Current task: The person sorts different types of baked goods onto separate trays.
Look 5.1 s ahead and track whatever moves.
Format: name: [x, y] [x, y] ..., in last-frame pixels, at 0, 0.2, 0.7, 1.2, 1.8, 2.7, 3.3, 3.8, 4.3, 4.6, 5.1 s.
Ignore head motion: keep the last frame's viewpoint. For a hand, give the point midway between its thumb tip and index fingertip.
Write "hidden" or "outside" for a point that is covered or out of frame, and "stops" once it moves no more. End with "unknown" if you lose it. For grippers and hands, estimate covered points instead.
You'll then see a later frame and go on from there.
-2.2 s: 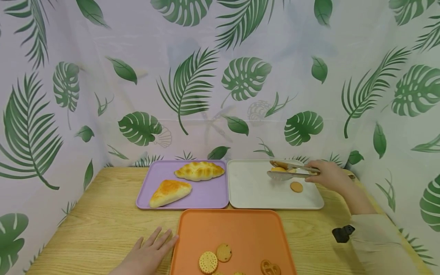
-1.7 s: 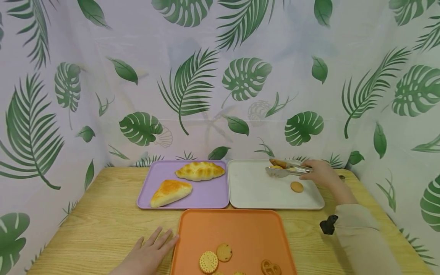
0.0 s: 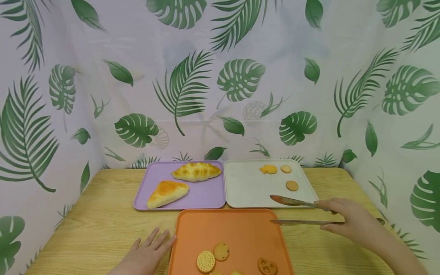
metal tongs: [316, 213] [316, 227] [305, 254] [301, 248] [298, 247] [308, 205] [300, 187] [298, 182] [302, 186] [301, 195] [277, 213]
brown pretzel-shaped cookie: [267, 267] [267, 267] [267, 267] [263, 254] [263, 253] [272, 207] [273, 187] [274, 182] [273, 186] stops
right hand: [317, 210] [314, 222] [302, 244] [298, 240] [296, 241] [306, 202] [301, 185] [299, 181] [303, 185] [300, 192] [280, 208]

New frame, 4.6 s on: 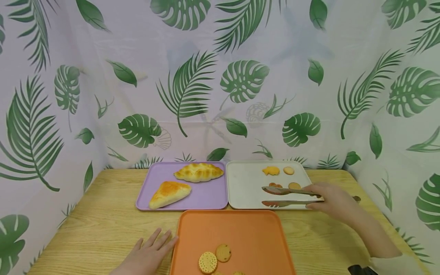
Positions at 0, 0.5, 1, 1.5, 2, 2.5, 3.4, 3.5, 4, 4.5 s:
metal tongs: [304, 197] [280, 215] [253, 230] [251, 235] [258, 232] [259, 228] [276, 184] [276, 181] [272, 172] [272, 168]
round chocolate chip cookie: [223, 253] [223, 253] [223, 253] [223, 252] [233, 245] [234, 240] [249, 190] [249, 187] [249, 175] [252, 170]
right hand: [303, 194] [282, 210] [262, 223] [258, 228] [266, 225] [266, 221] [280, 182] [281, 179] [276, 171] [276, 167]

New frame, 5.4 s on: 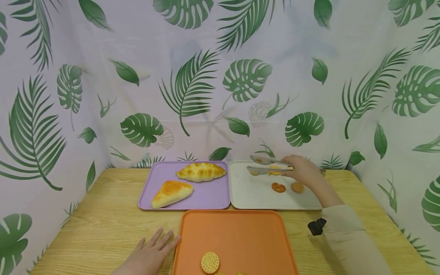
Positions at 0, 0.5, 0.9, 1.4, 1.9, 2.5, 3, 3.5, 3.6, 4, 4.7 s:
metal tongs: [278, 166] [289, 185] [293, 212] [285, 243] [278, 254] [274, 254] [274, 254] [276, 238] [279, 231] [285, 205] [284, 187]
scalloped flower-shaped cookie: outside outside outside outside outside [241, 267] [240, 266] [244, 249] [245, 241] [251, 211] [256, 189]
right hand: [283, 165] [291, 183] [293, 207] [287, 235] [278, 245] [274, 245] [274, 246] [279, 232] [281, 226] [286, 202] [285, 185]

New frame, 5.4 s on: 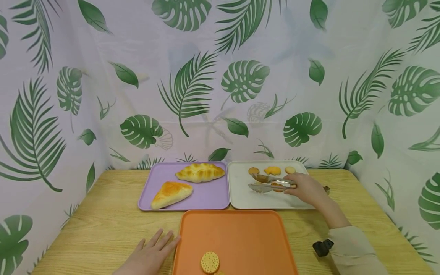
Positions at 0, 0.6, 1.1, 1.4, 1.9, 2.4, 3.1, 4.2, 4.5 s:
metal tongs: [282, 184] [284, 187] [273, 206] [261, 220] [241, 238] [236, 247] [237, 236] [250, 220] [255, 209]
round dotted cracker: [210, 262] [210, 262] [210, 262] [210, 262] [210, 262] [210, 262] [208, 248] [218, 227] [225, 213]
right hand: [285, 182] [285, 185] [274, 203] [262, 214] [248, 229] [241, 238] [242, 230] [253, 215] [259, 204]

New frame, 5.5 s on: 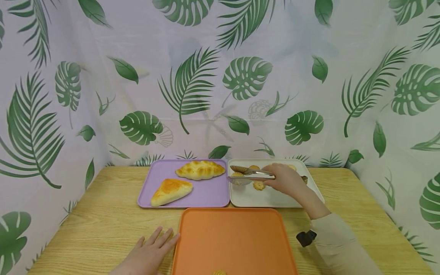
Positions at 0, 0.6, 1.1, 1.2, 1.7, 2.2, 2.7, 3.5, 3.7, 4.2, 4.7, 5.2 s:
metal tongs: [261, 175] [257, 167] [258, 167] [259, 165] [271, 177] [274, 199] [266, 226] [252, 258] [251, 253] [247, 242] [242, 245] [244, 242]
swirl butter cookie: [220, 273] [220, 273] [220, 273] [220, 273] [220, 273] [220, 273] [220, 273] [220, 273] [217, 271] [211, 257] [211, 257] [213, 252]
right hand: [266, 173] [264, 167] [265, 165] [266, 165] [274, 176] [276, 195] [269, 219] [255, 248] [254, 244] [250, 234] [246, 238] [248, 234]

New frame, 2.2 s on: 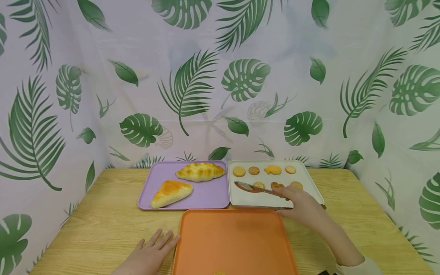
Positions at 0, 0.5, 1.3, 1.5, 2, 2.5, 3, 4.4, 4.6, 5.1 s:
metal tongs: [274, 200] [266, 227] [252, 259] [250, 254] [247, 243] [242, 246] [244, 243] [264, 182] stops
swirl butter cookie: [219, 273] [219, 273] [219, 273] [217, 272] [211, 258] [210, 258] [213, 254] [236, 183] [238, 182] [241, 187]
right hand: [275, 196] [268, 220] [255, 248] [253, 245] [250, 235] [245, 239] [248, 235] [268, 180] stops

